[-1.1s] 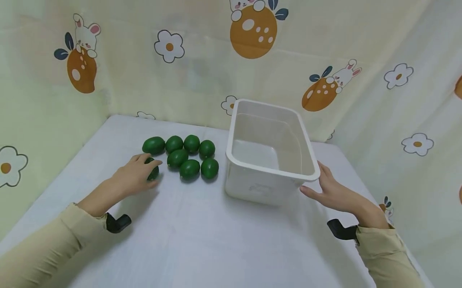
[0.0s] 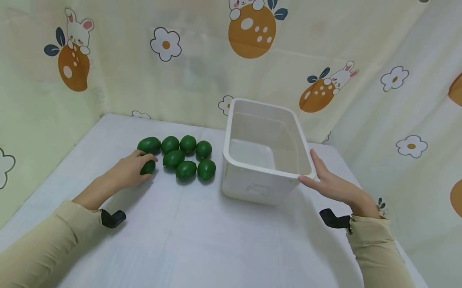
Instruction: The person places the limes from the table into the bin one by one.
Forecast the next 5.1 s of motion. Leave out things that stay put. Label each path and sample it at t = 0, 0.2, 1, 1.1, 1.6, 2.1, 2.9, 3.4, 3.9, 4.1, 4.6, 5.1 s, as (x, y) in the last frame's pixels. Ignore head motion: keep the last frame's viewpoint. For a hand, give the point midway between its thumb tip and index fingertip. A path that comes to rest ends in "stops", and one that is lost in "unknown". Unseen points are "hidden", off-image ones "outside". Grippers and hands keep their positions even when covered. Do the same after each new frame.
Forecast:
green lime: (147, 166) (148, 159) (213, 127) (224, 124) (238, 124) (245, 127) (248, 129) (249, 131) (242, 140) stops
left hand: (164, 167) (166, 159) (229, 128) (238, 126) (251, 127) (260, 131) (263, 135) (263, 137) (264, 132) (265, 131) (250, 116) (214, 127)
right hand: (312, 162) (310, 161) (306, 156) stops

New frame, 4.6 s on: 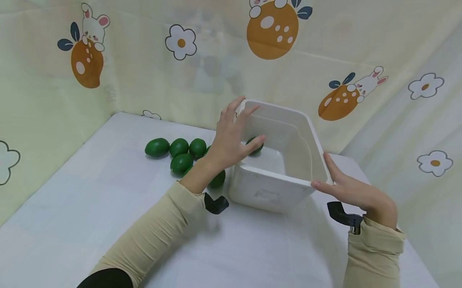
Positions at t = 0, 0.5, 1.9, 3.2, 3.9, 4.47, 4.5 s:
green lime: (217, 154) (217, 154) (217, 152) (217, 143) (218, 139) (210, 129) (210, 128)
left hand: (267, 121) (226, 130) (231, 150) (235, 144) (236, 140) (228, 126) (228, 124)

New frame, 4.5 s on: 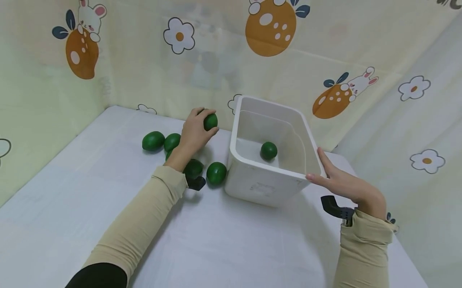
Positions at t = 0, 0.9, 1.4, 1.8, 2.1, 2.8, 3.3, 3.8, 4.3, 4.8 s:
green lime: (209, 122) (241, 105) (262, 129) (260, 131) (260, 132) (261, 135) (262, 136) (244, 156) stops
left hand: (225, 120) (259, 109) (278, 134) (278, 134) (278, 135) (279, 138) (279, 138) (279, 138) (276, 141) (265, 137)

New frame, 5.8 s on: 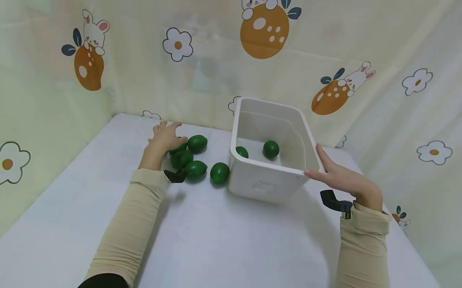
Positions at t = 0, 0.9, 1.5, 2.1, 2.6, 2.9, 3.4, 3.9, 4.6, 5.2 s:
green lime: hidden hidden (156, 140) (154, 137) (155, 133) (157, 131) (160, 128) (162, 123) (166, 114) (169, 107)
left hand: (192, 131) (175, 139) (170, 141) (168, 138) (170, 133) (172, 131) (175, 127) (178, 122) (182, 112) (186, 105)

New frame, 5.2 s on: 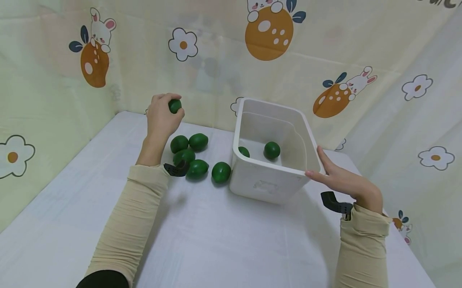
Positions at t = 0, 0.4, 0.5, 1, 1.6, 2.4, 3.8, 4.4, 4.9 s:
green lime: (174, 106) (177, 104) (178, 104) (184, 102) (195, 104) (206, 105) (234, 118) (255, 129) (265, 141)
left hand: (190, 104) (193, 102) (194, 102) (201, 99) (211, 102) (223, 103) (251, 120) (272, 136) (279, 151)

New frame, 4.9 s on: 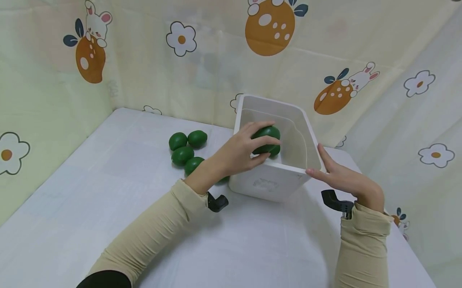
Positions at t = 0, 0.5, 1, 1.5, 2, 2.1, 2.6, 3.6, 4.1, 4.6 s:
left hand: (280, 149) (278, 146) (275, 145) (273, 140) (229, 109) (218, 107) (190, 121) (198, 137) (194, 135) (191, 133)

